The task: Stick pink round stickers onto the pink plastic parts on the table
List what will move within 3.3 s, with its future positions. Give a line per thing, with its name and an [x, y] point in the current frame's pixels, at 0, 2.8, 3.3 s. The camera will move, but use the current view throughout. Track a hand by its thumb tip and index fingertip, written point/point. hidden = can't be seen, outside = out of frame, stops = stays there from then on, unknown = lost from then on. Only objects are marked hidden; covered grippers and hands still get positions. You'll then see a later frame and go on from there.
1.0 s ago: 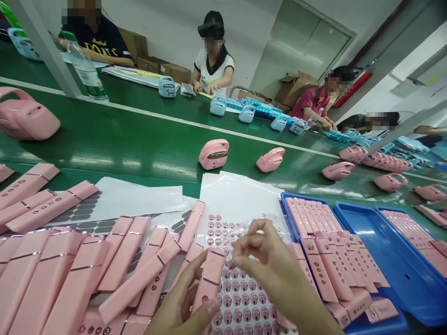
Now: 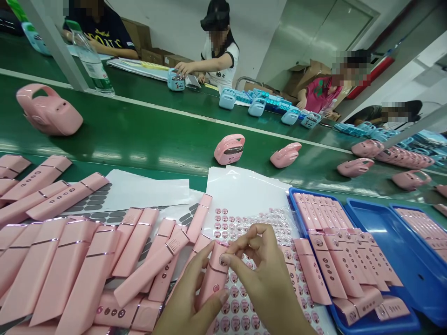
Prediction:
left hand: [222, 283]/[213, 245] [221, 290]/[214, 260] [222, 298]/[223, 262]
right hand: [233, 249]/[245, 239] [224, 266]/[236, 241] [225, 265]/[237, 243]

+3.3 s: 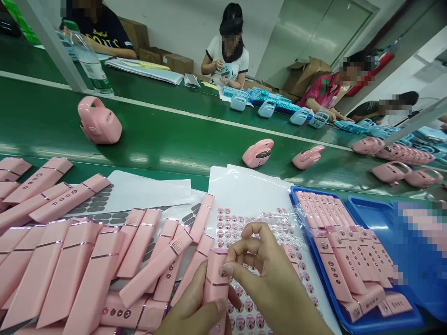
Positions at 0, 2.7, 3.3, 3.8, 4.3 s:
pink plastic stick with silver band: [195, 263] [185, 289] [187, 293] [190, 291] [245, 286]
left hand: [227, 297]/[227, 261] [190, 261]/[201, 270] [192, 262]/[202, 281] [190, 258]/[212, 285] [205, 270]/[215, 255]
right hand: [229, 265]/[241, 242] [206, 252]/[226, 231] [213, 254]/[223, 238] [222, 241]/[226, 231] [246, 256]/[236, 251]

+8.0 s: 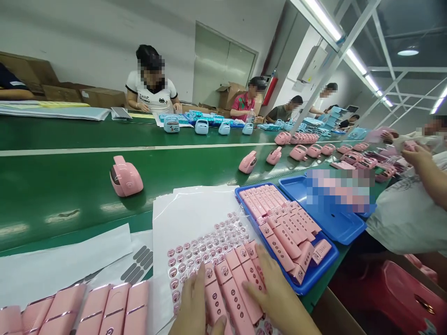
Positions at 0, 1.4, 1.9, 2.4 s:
left hand: [217, 312]/[207, 262] [232, 248]/[242, 238] [245, 190]/[256, 182] [258, 208]/[267, 184]
right hand: [251, 276]/[256, 245] [266, 186]/[266, 181] unknown

